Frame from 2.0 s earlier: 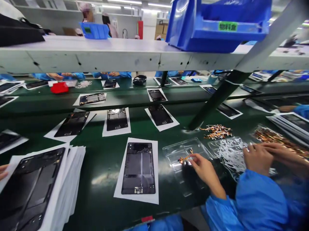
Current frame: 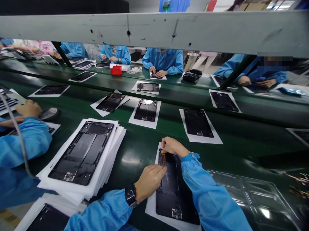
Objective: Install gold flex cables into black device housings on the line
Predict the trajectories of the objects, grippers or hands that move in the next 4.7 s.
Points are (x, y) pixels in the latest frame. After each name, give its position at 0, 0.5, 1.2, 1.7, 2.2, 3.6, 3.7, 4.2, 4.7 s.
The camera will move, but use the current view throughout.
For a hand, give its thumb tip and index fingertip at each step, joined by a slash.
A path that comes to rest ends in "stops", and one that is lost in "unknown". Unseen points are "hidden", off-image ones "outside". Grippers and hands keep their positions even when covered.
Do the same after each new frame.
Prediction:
left hand: (164, 173)/(168, 170) (162, 172)/(167, 169) (166, 174)/(168, 173) (166, 175)/(168, 174) (166, 179)/(168, 172) (159, 186)/(163, 166) (159, 188)/(162, 165) stops
right hand: (163, 153)/(164, 148) (162, 153)/(165, 148) (164, 154)/(167, 147) (165, 153)/(167, 147) (184, 171)/(184, 173) (166, 179)/(163, 180) (164, 178)/(162, 178) stops

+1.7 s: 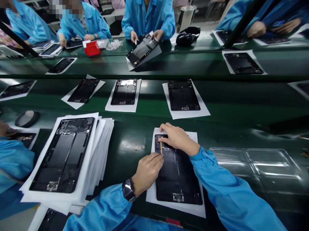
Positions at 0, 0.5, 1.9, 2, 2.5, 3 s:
left hand: (162, 163)/(165, 161) (163, 167)/(165, 159) (157, 175)/(157, 155) (157, 177)/(157, 154) stops
right hand: (160, 139)/(162, 132) (182, 157)/(182, 159) (163, 167)/(160, 168) (161, 166)/(159, 166) (158, 168)/(157, 167) (160, 165)/(159, 166)

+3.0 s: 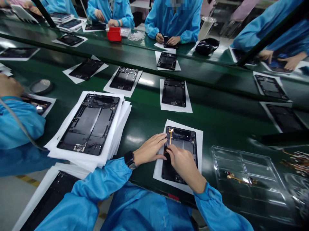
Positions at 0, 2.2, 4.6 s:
black device housing on white sheet: (124, 78) (140, 72) (182, 160)
gold flex cable: (239, 179) (255, 178) (260, 196)
left hand: (166, 161)/(170, 141) (155, 77)/(151, 76) (175, 130)/(175, 132)
right hand: (170, 151)/(168, 151) (240, 173)/(233, 171) (264, 204)/(256, 190)

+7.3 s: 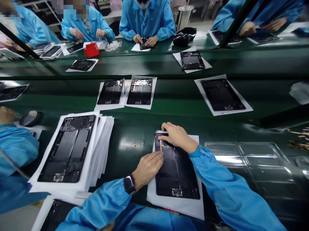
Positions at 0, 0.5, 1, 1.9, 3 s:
left hand: (162, 162)/(163, 159) (164, 164)/(164, 156) (156, 169)/(162, 162) (156, 169)/(162, 158) (153, 170)/(156, 155)
right hand: (159, 137)/(164, 131) (172, 132)/(166, 131) (172, 161)/(169, 162) (175, 161)/(175, 156) (161, 163)/(158, 162)

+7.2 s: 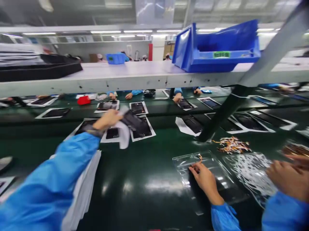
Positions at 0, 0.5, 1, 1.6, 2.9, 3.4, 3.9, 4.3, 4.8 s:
black device housing on white sheet: (133, 122) (148, 161) (149, 181) stops
gold flex cable: (198, 162) (198, 161) (170, 162) (138, 164) stops
left hand: (124, 116)/(123, 119) (135, 175)/(136, 169) (145, 188)/(139, 170) (135, 175)/(139, 170) (137, 174)/(141, 172) (137, 175)/(141, 172) (139, 179)/(141, 172) (135, 179)/(140, 174) (137, 184)/(140, 174)

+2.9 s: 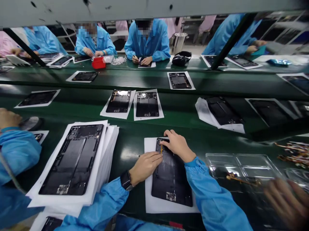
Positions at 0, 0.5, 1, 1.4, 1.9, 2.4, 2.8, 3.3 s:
left hand: (159, 162)/(163, 159) (159, 162)/(163, 160) (162, 168)/(164, 161) (158, 167)/(163, 162) (159, 172)/(163, 162) (155, 165)/(161, 154) (156, 170)/(158, 150) (156, 171)/(158, 150)
right hand: (161, 141)/(165, 136) (162, 141)/(166, 136) (174, 140)/(168, 138) (174, 161)/(171, 161) (170, 159)/(167, 158) (165, 164)/(162, 165) (163, 164)/(160, 164) (161, 164)/(158, 167)

